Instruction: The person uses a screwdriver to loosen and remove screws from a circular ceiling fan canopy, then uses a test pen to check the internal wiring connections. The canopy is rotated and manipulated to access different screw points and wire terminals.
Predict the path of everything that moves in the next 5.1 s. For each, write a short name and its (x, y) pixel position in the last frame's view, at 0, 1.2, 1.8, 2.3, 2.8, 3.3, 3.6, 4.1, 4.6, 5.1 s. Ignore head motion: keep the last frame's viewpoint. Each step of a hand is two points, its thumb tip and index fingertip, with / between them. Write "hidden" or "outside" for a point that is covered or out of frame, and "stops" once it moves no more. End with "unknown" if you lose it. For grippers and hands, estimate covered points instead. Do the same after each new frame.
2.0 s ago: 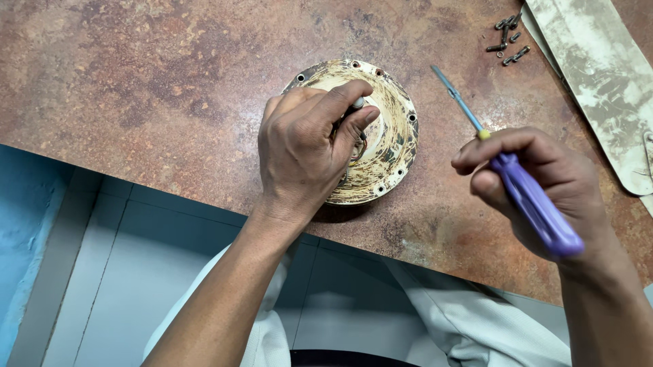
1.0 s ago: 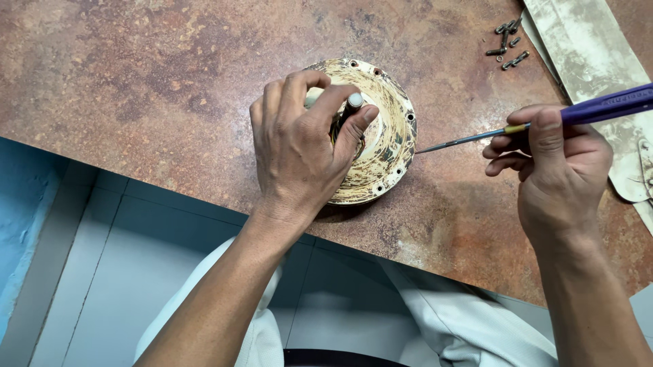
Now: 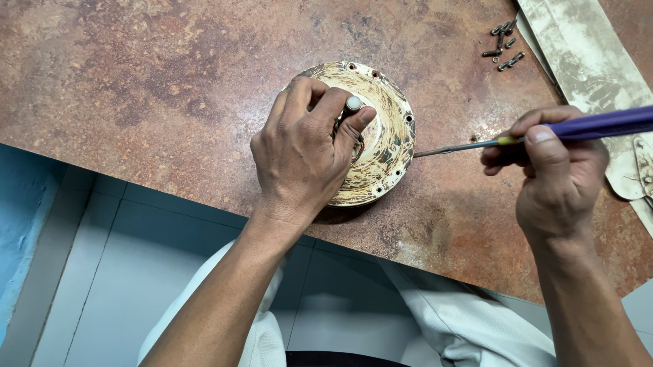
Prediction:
purple-handled screwdriver: (537, 135) (550, 128) (486, 142) (486, 138) (487, 145) (527, 176) (559, 96) (496, 99) (511, 121) (500, 146)
round cream ceiling fan motor housing: (344, 134) (342, 132) (341, 133) (340, 134) (344, 134) (345, 135) (356, 140) (365, 147) (369, 145) (372, 145)
left hand: (377, 115)/(348, 110) (377, 117)/(351, 107) (378, 120)/(349, 107) (375, 119)/(353, 108) (375, 118)/(352, 111) (375, 122)/(356, 113) (392, 122)/(363, 129) (403, 131)/(385, 115) (312, 117)/(320, 88) (396, 132)/(390, 111)
right hand: (539, 132)/(518, 135) (548, 120)/(566, 118) (499, 134)/(503, 129) (518, 134)/(526, 133) (523, 147)/(529, 145) (584, 180)/(549, 182) (606, 133)/(571, 127) (496, 132)/(496, 121) (506, 133)/(494, 128) (506, 157)/(504, 152)

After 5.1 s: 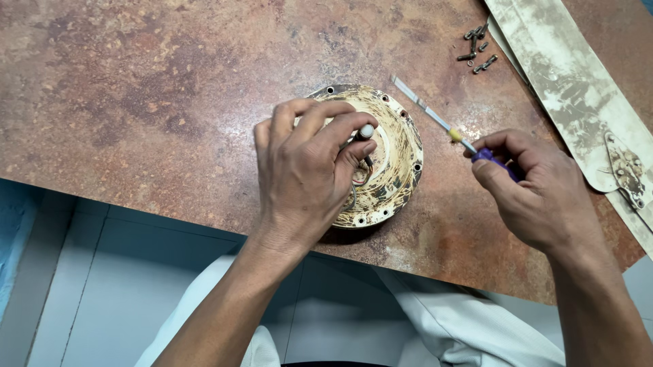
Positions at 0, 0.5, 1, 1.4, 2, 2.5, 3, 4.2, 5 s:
purple-handled screwdriver: (476, 153) (452, 150) (470, 152) (549, 149) (518, 133) (495, 173) (530, 176) (526, 156) (522, 180)
round cream ceiling fan motor housing: (353, 157) (348, 157) (353, 159) (380, 110) (367, 117) (354, 105) (351, 106) (343, 104) (345, 104)
left hand: (375, 145)/(368, 125) (378, 146)/(355, 116) (297, 109)/(255, 91) (262, 103)/(249, 57) (384, 158)/(339, 74) (375, 133)/(335, 78) (377, 133)/(333, 96) (368, 129)/(326, 87) (366, 132)/(330, 85)
right hand: (482, 163)/(481, 158) (440, 149)/(441, 161) (428, 165)/(454, 152) (464, 142)/(525, 133) (436, 131)/(498, 121) (477, 179)/(510, 150) (510, 198)/(527, 187) (511, 160)/(521, 147) (512, 198)/(519, 190)

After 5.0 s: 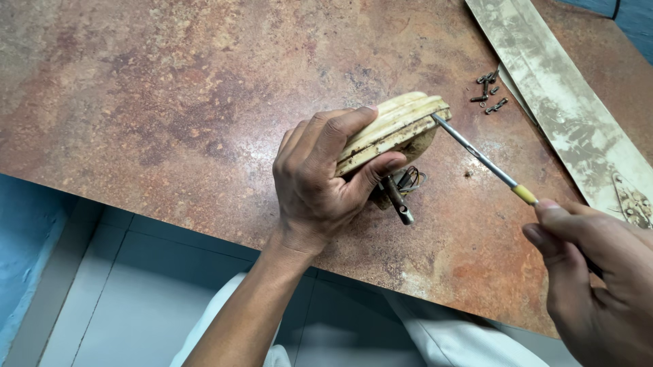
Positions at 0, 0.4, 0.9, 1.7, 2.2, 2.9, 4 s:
purple-handled screwdriver: (545, 211) (530, 204) (514, 195) (534, 186) (524, 205) (533, 159) (552, 167)
left hand: (404, 162)/(373, 121) (392, 153)/(363, 115) (387, 155)/(355, 116) (388, 159)/(356, 115) (382, 156)/(352, 113) (388, 160)/(356, 114) (380, 158)/(365, 113)
right hand: (536, 227)/(542, 220) (530, 222)/(536, 211) (510, 196)/(521, 179) (523, 211)/(560, 188) (501, 201)/(533, 203) (513, 169)/(533, 174) (533, 167)/(550, 166)

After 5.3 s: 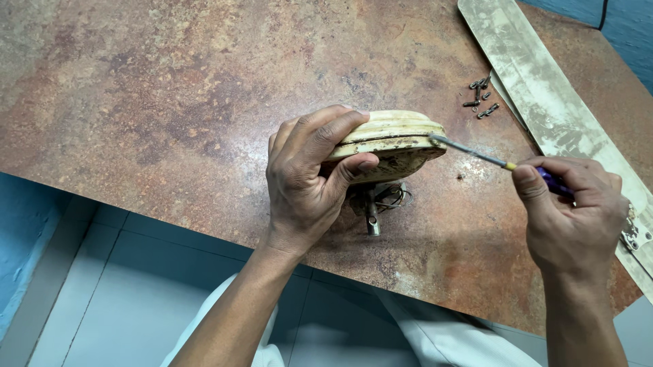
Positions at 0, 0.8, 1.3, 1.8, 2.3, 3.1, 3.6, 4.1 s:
purple-handled screwdriver: (527, 172) (543, 178) (552, 174) (519, 212) (511, 248) (486, 227) (576, 161) (604, 173)
left hand: (378, 165)/(364, 118) (375, 157)/(355, 114) (388, 169)/(352, 122) (396, 172)/(363, 106) (407, 170)/(362, 112) (391, 158)/(349, 112) (399, 162)/(359, 117) (411, 167)/(374, 123)
right hand: (510, 168)/(524, 174) (533, 182)/(555, 188) (542, 181)/(556, 173) (512, 228)/(524, 203) (495, 270)/(505, 228) (479, 251)/(490, 218) (568, 183)/(566, 156) (587, 197)/(578, 176)

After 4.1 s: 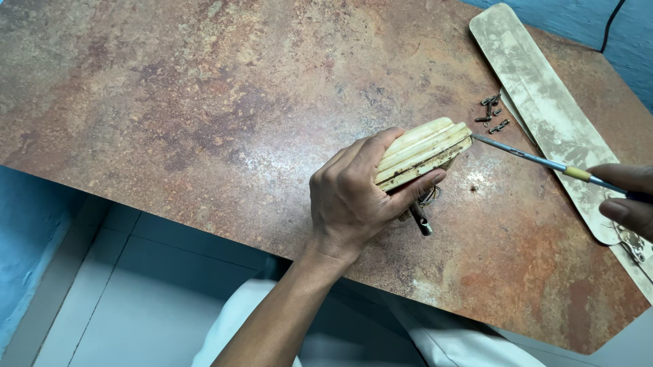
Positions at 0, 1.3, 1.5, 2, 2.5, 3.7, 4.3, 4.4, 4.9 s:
purple-handled screwdriver: (608, 186) (586, 194) (594, 185) (475, 192) (450, 195) (509, 172) (501, 174) (497, 173) (434, 176)
round cream ceiling fan motor housing: (418, 156) (409, 152) (409, 152) (368, 149) (389, 188) (398, 194) (398, 191) (398, 191) (392, 189)
left hand: (441, 175)/(403, 134) (435, 167)/(391, 130) (436, 168)/(393, 131) (351, 135)/(339, 136) (350, 154)/(341, 183) (323, 144)/(328, 183) (339, 151)/(333, 133) (343, 156)/(336, 137) (392, 188)/(390, 163)
right hand: (593, 208)/(583, 189) (573, 216)/(568, 190) (576, 201)/(565, 177) (457, 191)/(467, 207) (418, 187)/(439, 210) (461, 164)/(463, 153) (475, 160)/(468, 174) (470, 161)/(465, 178) (406, 165)/(429, 166)

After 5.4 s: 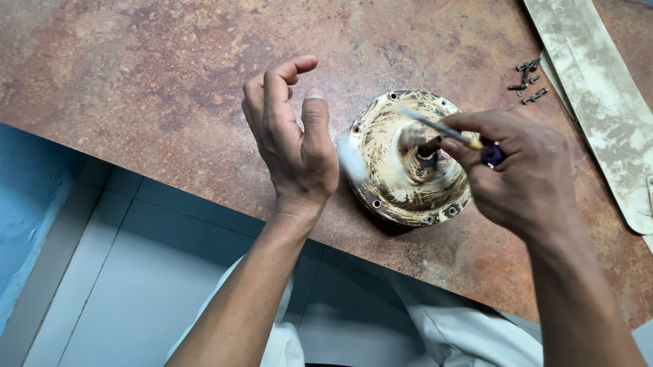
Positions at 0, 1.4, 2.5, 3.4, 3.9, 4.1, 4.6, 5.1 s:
purple-handled screwdriver: (487, 151) (504, 173) (499, 154) (490, 134) (514, 138) (498, 145) (484, 151) (542, 139)
left hand: (315, 95)/(313, 72) (396, 146)/(397, 122) (439, 196)/(430, 176) (442, 181)/(444, 154) (437, 173)/(440, 150) (436, 178)/(439, 148) (444, 177)/(444, 149) (441, 175)/(443, 153)
right hand: (452, 145)/(452, 133) (463, 174)/(487, 174) (472, 158)/(470, 134) (460, 132)/(463, 139) (496, 137)/(473, 137) (485, 151)/(459, 147) (479, 149)/(458, 126) (517, 137)/(497, 125)

